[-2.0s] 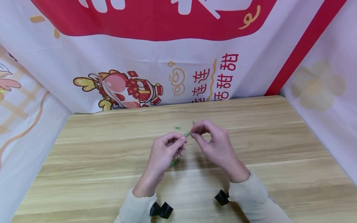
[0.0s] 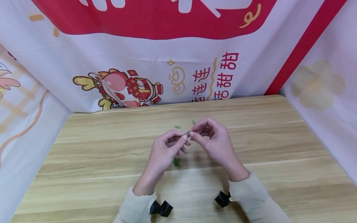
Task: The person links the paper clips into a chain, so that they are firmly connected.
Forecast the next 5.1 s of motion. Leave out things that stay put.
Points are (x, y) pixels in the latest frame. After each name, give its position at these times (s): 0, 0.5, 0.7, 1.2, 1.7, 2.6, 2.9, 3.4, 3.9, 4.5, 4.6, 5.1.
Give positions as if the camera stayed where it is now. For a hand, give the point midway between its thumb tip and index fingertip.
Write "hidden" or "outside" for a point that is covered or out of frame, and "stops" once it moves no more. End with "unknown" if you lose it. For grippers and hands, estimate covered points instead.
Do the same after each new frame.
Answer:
green paper clip: (194, 122) (194, 122) (194, 122) (191, 123) (195, 127) (189, 128) (189, 128) (186, 131) (185, 130) stops
left hand: (185, 136) (178, 132) (176, 130) (175, 131) (176, 131) (177, 132) (177, 132) (179, 133) stops
right hand: (189, 131) (208, 118) (200, 122) (191, 125) (195, 129) (191, 129) (192, 126) (190, 127) (188, 127) (186, 131) stops

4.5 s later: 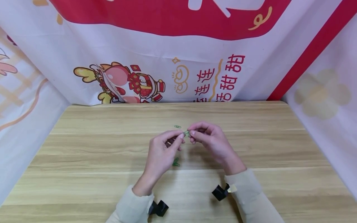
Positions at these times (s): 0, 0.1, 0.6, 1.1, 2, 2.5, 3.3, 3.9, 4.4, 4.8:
green paper clip chain: (176, 161) (176, 161) (176, 162) (176, 161) (177, 162) (175, 161) (168, 159) (168, 159) (171, 160) (171, 160)
green paper clip: (187, 133) (187, 133) (186, 132) (184, 132) (186, 134) (189, 131) (173, 126) (173, 125) (177, 127) (179, 128)
green paper clip: (177, 126) (177, 126) (177, 126) (177, 126) (177, 126) (177, 126) (177, 126) (178, 129) (185, 130) (190, 131)
left hand: (182, 135) (182, 135) (181, 134) (180, 134) (181, 135) (180, 136) (170, 129) (169, 128) (172, 130) (174, 131)
right hand: (187, 132) (187, 132) (185, 131) (181, 132) (186, 132) (189, 129) (180, 125) (177, 130) (184, 133) (187, 131)

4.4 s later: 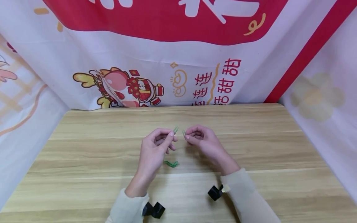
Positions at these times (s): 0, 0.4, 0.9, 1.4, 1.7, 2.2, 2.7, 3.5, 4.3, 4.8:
green paper clip chain: (170, 163) (170, 163) (173, 164) (175, 164) (175, 163) (175, 163) (175, 163) (175, 162) (169, 140) (164, 134)
left hand: (171, 133) (173, 134) (176, 136) (179, 138) (180, 138) (179, 138) (176, 136) (182, 140) (171, 105) (143, 94)
right hand: (183, 135) (186, 134) (187, 131) (186, 130) (186, 131) (184, 132) (182, 135) (184, 134) (173, 159) (185, 151)

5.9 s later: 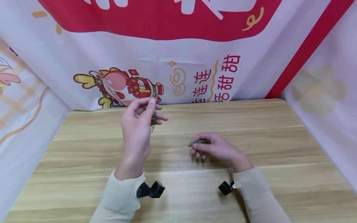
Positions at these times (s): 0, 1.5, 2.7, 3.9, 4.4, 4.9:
green paper clip chain: (153, 126) (162, 130) (181, 151) (196, 142) stops
left hand: (152, 99) (133, 100) (158, 136) (191, 146) (191, 149) (189, 149)
right hand: (188, 146) (181, 149) (188, 150) (201, 147) (200, 152) (201, 150)

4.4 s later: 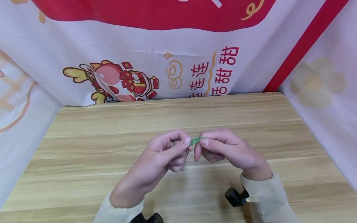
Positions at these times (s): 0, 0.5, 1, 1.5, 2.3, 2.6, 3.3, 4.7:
green paper clip chain: (194, 141) (194, 140) (192, 139) (191, 139) (190, 138) (190, 138) (185, 136) (192, 135)
left hand: (188, 147) (186, 147) (185, 146) (183, 144) (184, 140) (186, 144) (183, 139) (189, 135)
right hand: (197, 149) (198, 147) (197, 144) (198, 145) (195, 145) (194, 145) (191, 140) (191, 131)

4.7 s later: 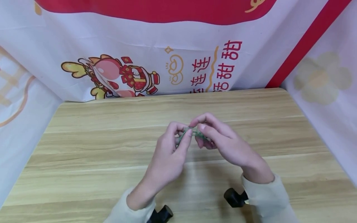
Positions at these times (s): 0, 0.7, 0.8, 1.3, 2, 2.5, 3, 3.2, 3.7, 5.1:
green paper clip chain: (193, 132) (191, 126) (190, 126) (192, 126) (193, 126) (192, 124) (190, 123) (190, 123) (191, 126) (193, 132)
left hand: (190, 133) (183, 130) (183, 130) (186, 130) (186, 131) (186, 129) (184, 128) (183, 129) (185, 131) (185, 136)

